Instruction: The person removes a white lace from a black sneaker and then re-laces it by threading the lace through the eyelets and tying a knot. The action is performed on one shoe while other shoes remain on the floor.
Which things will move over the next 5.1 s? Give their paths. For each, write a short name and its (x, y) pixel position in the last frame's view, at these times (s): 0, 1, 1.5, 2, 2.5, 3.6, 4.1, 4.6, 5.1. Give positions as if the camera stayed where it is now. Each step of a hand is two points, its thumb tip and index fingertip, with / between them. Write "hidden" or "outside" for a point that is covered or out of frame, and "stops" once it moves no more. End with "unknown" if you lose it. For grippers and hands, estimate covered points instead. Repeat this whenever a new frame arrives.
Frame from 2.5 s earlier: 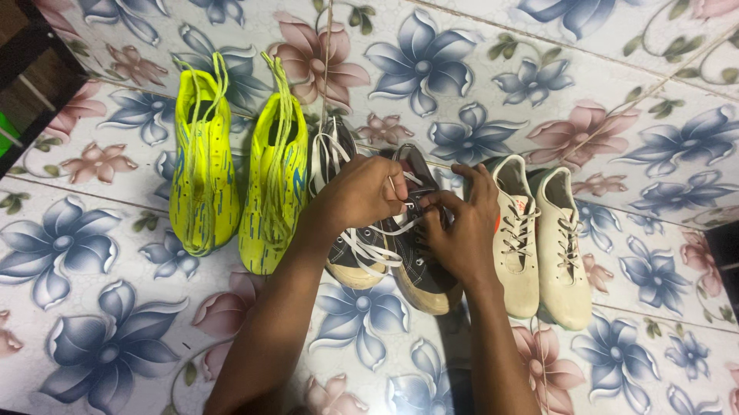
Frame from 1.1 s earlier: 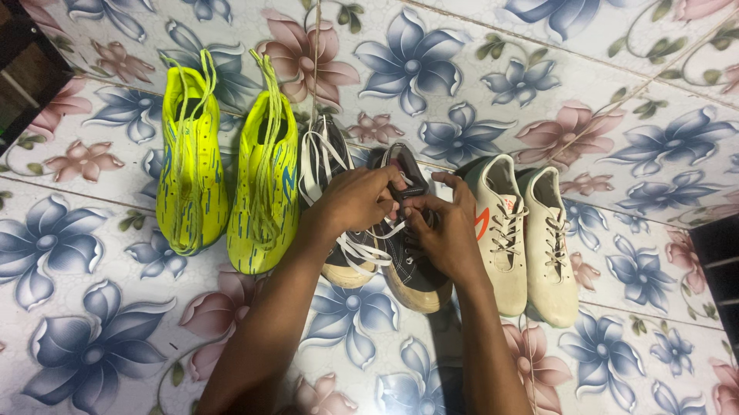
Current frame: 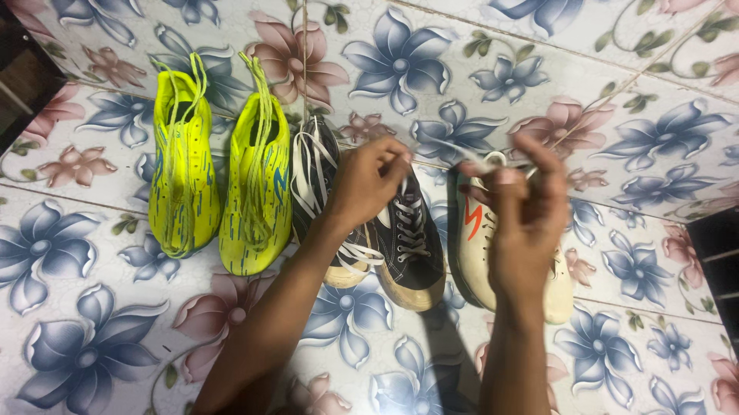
black sneaker with tan toe: (409, 233) (407, 234) (408, 235) (409, 235) (410, 238) (406, 237) (405, 238) (394, 249) (394, 249)
white shoelace: (312, 190) (312, 190) (312, 190) (312, 190) (312, 190) (312, 190) (312, 190) (312, 190) (334, 211)
white shoelace: (411, 207) (403, 217) (407, 220) (408, 223) (413, 227) (408, 235) (404, 234) (389, 260) (389, 260)
left hand: (408, 157)/(407, 157) (403, 181)/(396, 180) (407, 191)/(410, 186) (408, 187)/(397, 189) (420, 196)/(415, 196) (413, 185)/(415, 166) (405, 161)/(406, 143) (300, 247)/(299, 234) (311, 272)/(323, 260)
right hand: (504, 172)/(512, 148) (416, 205)/(420, 180) (407, 201)/(416, 191) (422, 198)/(428, 188) (440, 192)/(440, 182) (425, 216)/(437, 193) (406, 246)/(419, 222) (304, 317)/(329, 280) (322, 324)/(328, 298)

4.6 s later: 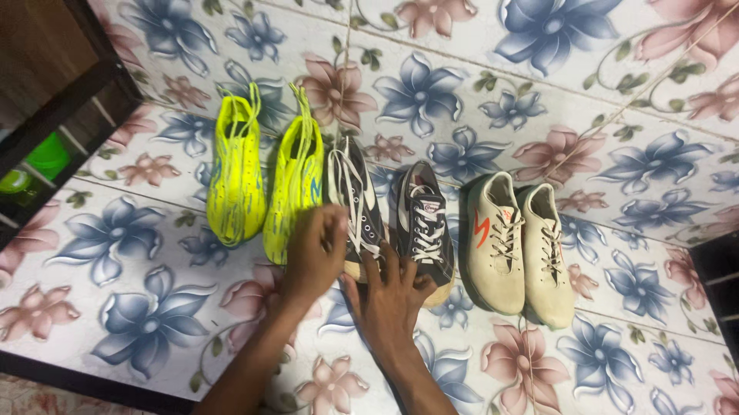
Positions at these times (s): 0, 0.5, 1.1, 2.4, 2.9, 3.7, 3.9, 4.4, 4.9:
white shoelace: (346, 196) (364, 201) (375, 225) (437, 298) (435, 307) (426, 299) (435, 302) (461, 316) (512, 333)
left hand: (347, 219)/(347, 210) (353, 242)/(363, 233) (377, 262)/(381, 250) (335, 225)/(342, 213) (355, 223)/(347, 212) (364, 228)/(369, 222) (386, 251)/(395, 249) (371, 239)/(377, 232) (377, 257)/(390, 231)
right hand: (345, 279)/(366, 250) (359, 286)/(365, 264) (387, 270)/(390, 254) (572, 352)/(573, 346) (547, 337)/(559, 329) (543, 333)/(545, 326) (459, 325)/(469, 307) (419, 335)/(422, 329) (451, 289)/(459, 264)

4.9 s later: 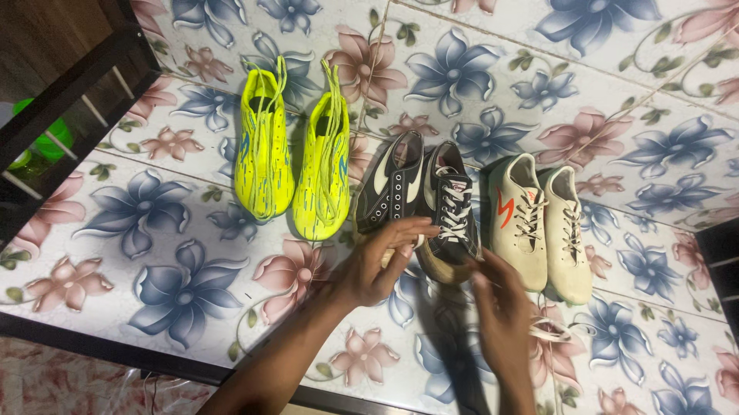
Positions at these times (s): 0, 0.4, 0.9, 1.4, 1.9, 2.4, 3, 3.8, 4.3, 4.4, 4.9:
white shoelace: (537, 329) (524, 320) (522, 319) (519, 315) (519, 318) (518, 316) (518, 315) (512, 313) (515, 315) stops
left hand: (408, 245)/(421, 219) (384, 217)/(389, 201) (381, 234)/(385, 218) (389, 229)/(391, 214) (389, 233)/(394, 206) (388, 231)/(400, 203) (389, 227)/(399, 199) (376, 224)/(374, 195) (373, 215)/(365, 207) (371, 215)/(366, 207) (364, 207)/(366, 205)
right hand: (478, 281)/(486, 256) (422, 216)/(416, 220) (442, 232)/(440, 211) (422, 225)/(422, 223) (447, 224)/(433, 217) (427, 231)/(425, 221) (409, 234)/(409, 222) (383, 229)/(386, 219) (380, 230)/(386, 222) (378, 231)/(383, 221) (377, 229)/(380, 221)

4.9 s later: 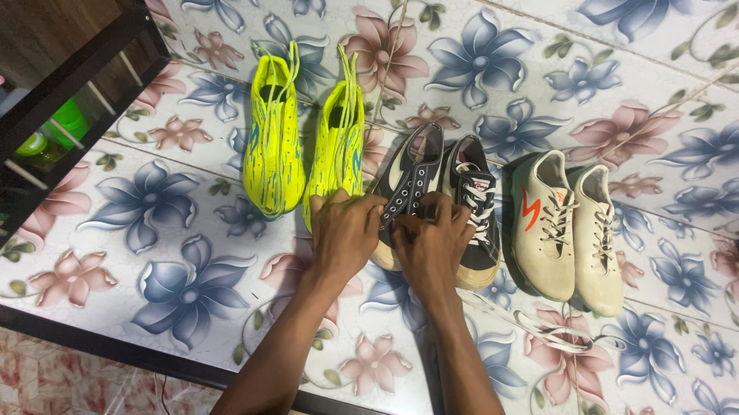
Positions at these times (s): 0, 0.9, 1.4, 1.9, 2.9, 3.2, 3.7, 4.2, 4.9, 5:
white shoelace: (551, 335) (552, 337) (525, 326) (364, 211) (389, 215) (396, 218) (392, 216) stops
left hand: (381, 208)/(383, 205) (380, 216)/(386, 206) (350, 185)/(350, 179) (130, 120)/(112, 104) (329, 223)/(331, 208) (376, 217)/(368, 211) (342, 202)/(333, 202) (321, 196)/(311, 198) (303, 200)/(295, 198) (305, 200)/(295, 200)
right hand: (394, 232)/(397, 222) (390, 229)/(395, 218) (371, 257)/(393, 239) (372, 256)/(390, 242) (380, 281)/(393, 244) stops

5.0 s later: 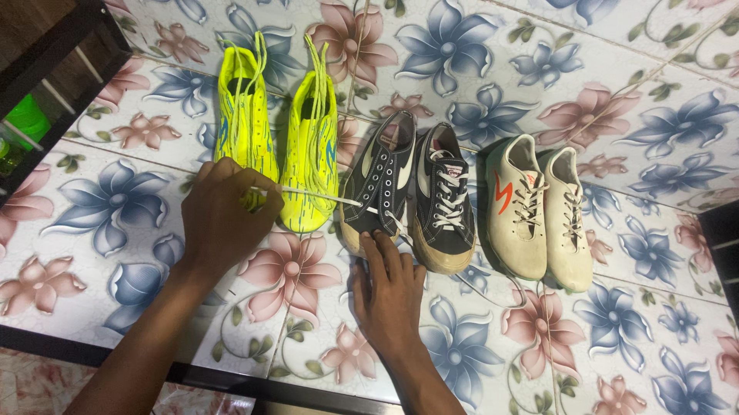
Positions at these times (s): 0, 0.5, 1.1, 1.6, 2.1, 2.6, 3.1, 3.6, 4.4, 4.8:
white shoelace: (361, 205) (361, 207) (374, 211) (381, 210) (376, 212) (447, 324) (407, 201) (400, 199) (304, 208) (322, 193)
left hand: (275, 195)/(265, 195) (271, 194)/(265, 191) (316, 218)/(339, 196) (322, 222)/(343, 204) (284, 210)/(313, 207) (444, 133)/(489, 111) unknown
right hand: (359, 272)/(366, 234) (359, 271)/(366, 235) (435, 259)/(440, 244) (520, 332)/(530, 343) (512, 388)/(517, 369) (667, 345)/(634, 338) (638, 166)/(610, 179) outside (457, 264)/(449, 249) (414, 214)/(408, 211)

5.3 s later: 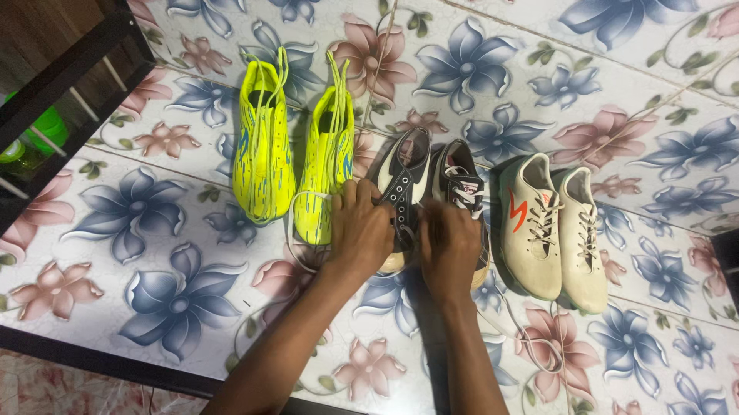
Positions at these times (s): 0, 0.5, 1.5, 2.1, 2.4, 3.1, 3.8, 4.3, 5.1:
black sneaker with tan toe: (400, 198) (401, 194) (404, 190) (390, 197) (392, 196) (394, 196) (394, 196) (394, 196) (386, 191)
white shoelace: (304, 219) (305, 219) (303, 216) (364, 210) (370, 211) (377, 211) (374, 213) (385, 218) (341, 189)
left hand: (390, 226)/(389, 217) (392, 226)/(392, 219) (399, 211)/(398, 207) (334, 185)/(322, 174) (370, 222)/(361, 216) (374, 215)/(362, 210) (381, 225)/(366, 224) (379, 210)/(368, 210) (113, 51)/(108, 30)
right hand: (424, 218)/(427, 202) (418, 232)/(418, 215) (412, 225)/(410, 202) (409, 236)/(403, 202) (408, 236)/(408, 211) (365, 281)/(368, 273) (351, 274)/(359, 259) (392, 244)/(391, 248) (354, 262)/(361, 257)

